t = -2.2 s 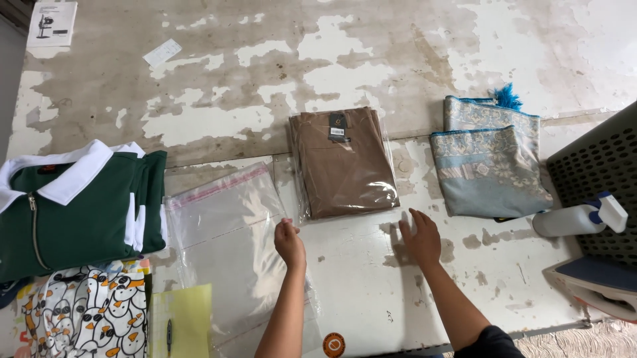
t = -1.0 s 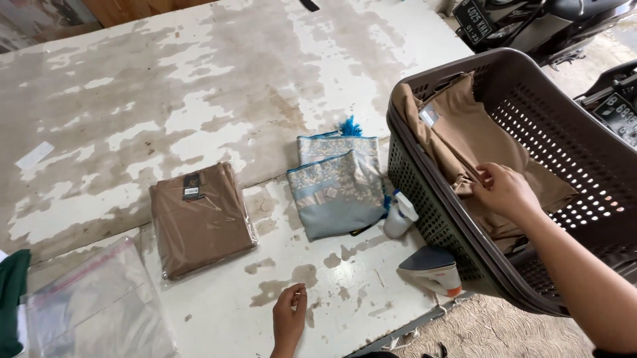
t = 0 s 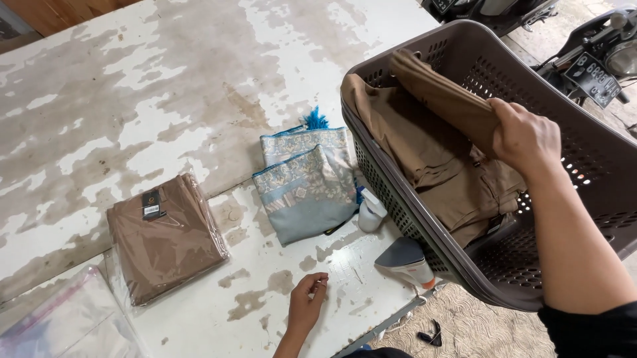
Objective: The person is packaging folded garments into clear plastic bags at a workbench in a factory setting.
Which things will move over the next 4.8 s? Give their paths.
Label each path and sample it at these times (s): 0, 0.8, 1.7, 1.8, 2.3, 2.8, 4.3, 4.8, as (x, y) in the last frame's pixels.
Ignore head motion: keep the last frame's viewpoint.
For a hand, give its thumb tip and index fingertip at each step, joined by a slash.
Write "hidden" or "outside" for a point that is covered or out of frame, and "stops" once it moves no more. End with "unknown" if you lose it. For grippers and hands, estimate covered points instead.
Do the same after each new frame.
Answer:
folded tan trousers with black hang tag: (453, 104) (344, 244) outside outside outside (216, 349) outside outside
left hand: (323, 283)/(328, 276) (298, 250)/(332, 247) outside outside/(164, 357) outside outside outside outside
right hand: (503, 123)/(491, 100) (342, 346)/(328, 316) (271, 336)/(270, 329) (264, 342)/(263, 332) (254, 342)/(255, 336) (236, 336)/(244, 303) (267, 335)/(292, 314) outside

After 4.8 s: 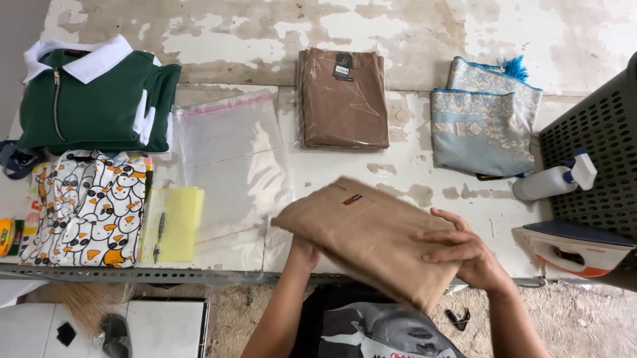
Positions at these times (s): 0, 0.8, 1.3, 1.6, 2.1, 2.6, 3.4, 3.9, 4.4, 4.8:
folded tan trousers with black hang tag: (368, 241) (381, 208) (379, 210) (380, 207) (376, 212) (378, 212) (373, 212) (376, 218) (397, 219) (405, 221)
left hand: (327, 233)/(319, 224) (333, 209)/(322, 216) (338, 233)/(326, 237) (339, 235)/(323, 235) (338, 239)/(326, 241) (336, 237)/(324, 239) (336, 239)/(321, 240) (329, 237)/(320, 237) (342, 239)/(336, 220) (330, 236)/(320, 230)
right hand: (428, 264)/(422, 260) (443, 213)/(471, 203) (463, 235)/(475, 233) (339, 252)/(336, 229) (433, 210)/(453, 205) (451, 244)/(458, 237) (425, 215)/(429, 201) (425, 251)/(440, 247) (452, 243)/(448, 245) (443, 257)/(461, 253)

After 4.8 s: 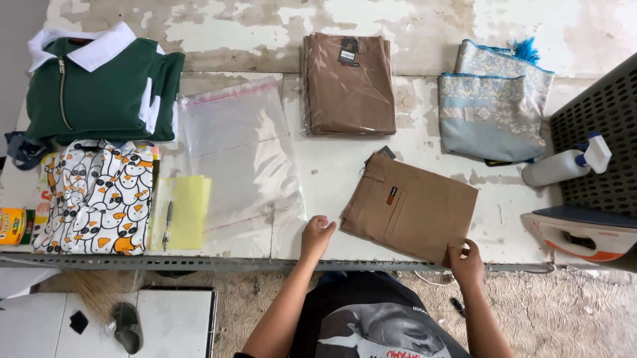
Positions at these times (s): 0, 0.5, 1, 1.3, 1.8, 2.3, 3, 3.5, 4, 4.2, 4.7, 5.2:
folded tan trousers with black hang tag: (410, 209) (409, 225) (415, 233) (418, 239) (424, 242) (398, 227) (401, 222) (400, 209) stops
clear plastic bag: (247, 187) (247, 187) (247, 187) (247, 187) (247, 187) (247, 187) (247, 187) (247, 187) (245, 193) (245, 201) (260, 244) (331, 201)
left hand: (335, 223)/(325, 218) (365, 226)/(361, 229) (400, 247)/(390, 231) (414, 272)/(405, 253) (418, 272)/(407, 256) (379, 234)/(366, 229) (343, 201)/(338, 216) (314, 242)/(307, 231) (291, 273)/(277, 245) (292, 269)/(293, 261) (305, 293)/(315, 290) (297, 262)/(306, 261)
right hand: (449, 244)/(467, 240) (441, 270)/(442, 265) (447, 182)/(443, 178) (404, 154)/(396, 194) (397, 198)/(373, 188) (442, 241)/(425, 228) (427, 234)/(458, 206) (402, 238)/(409, 204) (370, 245)/(370, 211) (351, 251)/(354, 216) (318, 221)/(304, 245) (405, 227)/(394, 205)

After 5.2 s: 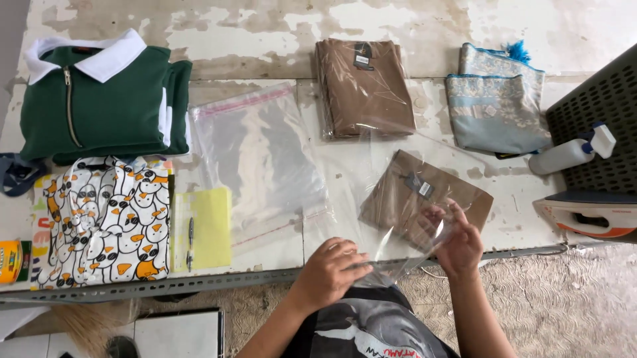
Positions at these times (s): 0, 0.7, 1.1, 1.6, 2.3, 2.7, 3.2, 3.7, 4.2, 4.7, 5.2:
folded tan trousers with black hang tag: (426, 202) (426, 202) (426, 202) (426, 202) (426, 202) (426, 202) (426, 202) (426, 202) (431, 207) (429, 218) (452, 230)
clear plastic bag: (393, 204) (361, 200) (346, 191) (368, 219) (384, 240) (383, 219) (373, 221) (369, 187) (351, 190) (343, 190) (352, 188)
left hand: (359, 269)/(371, 267) (295, 225)/(320, 204) (332, 235)/(327, 208) (338, 240)/(356, 234) (342, 234)/(364, 205) (312, 229)/(319, 232) (302, 201)/(306, 195) (403, 246)/(398, 206) (377, 234)/(376, 219) (377, 236)/(372, 221) (375, 217)/(371, 211)
right hand: (464, 224)/(446, 203) (396, 235)/(400, 237) (390, 240)/(403, 224) (400, 227)/(436, 191) (418, 220)/(393, 222) (436, 210)/(431, 211) (432, 207)/(428, 208) (400, 217)/(396, 217) (434, 195)/(443, 185) (437, 195)/(446, 181) (451, 218)/(460, 206)

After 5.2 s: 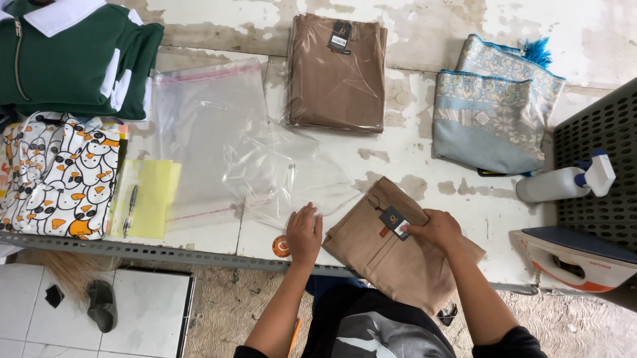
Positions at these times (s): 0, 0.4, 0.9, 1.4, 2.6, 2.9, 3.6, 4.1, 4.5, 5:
folded tan trousers with black hang tag: (402, 245) (421, 255) (420, 262) (420, 260) (420, 258) (420, 258) (421, 264) (406, 264) (408, 260) (412, 256)
clear plastic bag: (291, 181) (305, 185) (299, 182) (305, 177) (321, 210) (311, 199) (315, 187) (331, 183) (325, 190) (325, 200)
left hand: (319, 216)/(316, 209) (344, 222)/(342, 204) (333, 216)/(336, 200) (336, 209)/(341, 190) (340, 288)/(326, 256) (332, 265)/(334, 239) (330, 222)/(332, 211) (351, 232)/(357, 219) (355, 246)/(358, 235) (338, 261)/(339, 243)
right hand: (400, 232)/(419, 220) (428, 239)/(438, 226) (420, 244)/(426, 228) (419, 245)/(425, 215) (361, 217)/(365, 186) (399, 198)/(417, 182) (411, 240)/(420, 222) (385, 237)/(387, 224) (387, 228)/(397, 212) (396, 223)/(404, 202)

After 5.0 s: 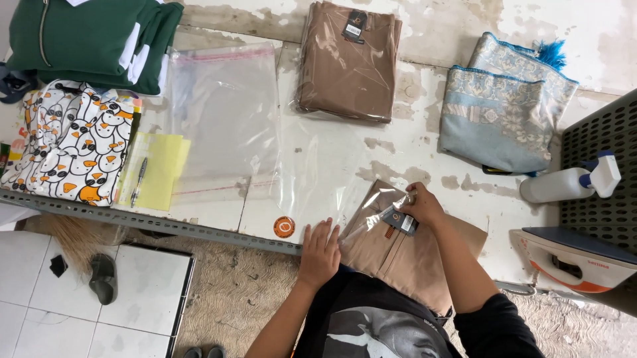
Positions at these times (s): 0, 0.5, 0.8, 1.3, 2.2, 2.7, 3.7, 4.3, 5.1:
folded tan trousers with black hang tag: (411, 247) (411, 244) (413, 247) (404, 239) (396, 231) (389, 235) (384, 228) (367, 225) (362, 226)
clear plastic bag: (328, 184) (327, 190) (326, 187) (323, 183) (321, 177) (321, 173) (310, 189) (300, 211) (307, 202)
left hand: (337, 244)/(340, 225) (324, 252)/(309, 248) (323, 254)/(320, 257) (324, 249)/(320, 249) (314, 235)/(310, 228) (300, 234)/(299, 232) (297, 249)/(296, 248) (321, 239)/(337, 237) (328, 224)/(329, 222)
right hand: (397, 213)/(407, 194) (462, 280)/(477, 287) (448, 277)/(443, 280) (440, 273)/(432, 279) (436, 269)/(434, 272) (427, 274)/(421, 280) (418, 268)/(409, 273) (400, 251)/(399, 244) (389, 272)/(385, 253)

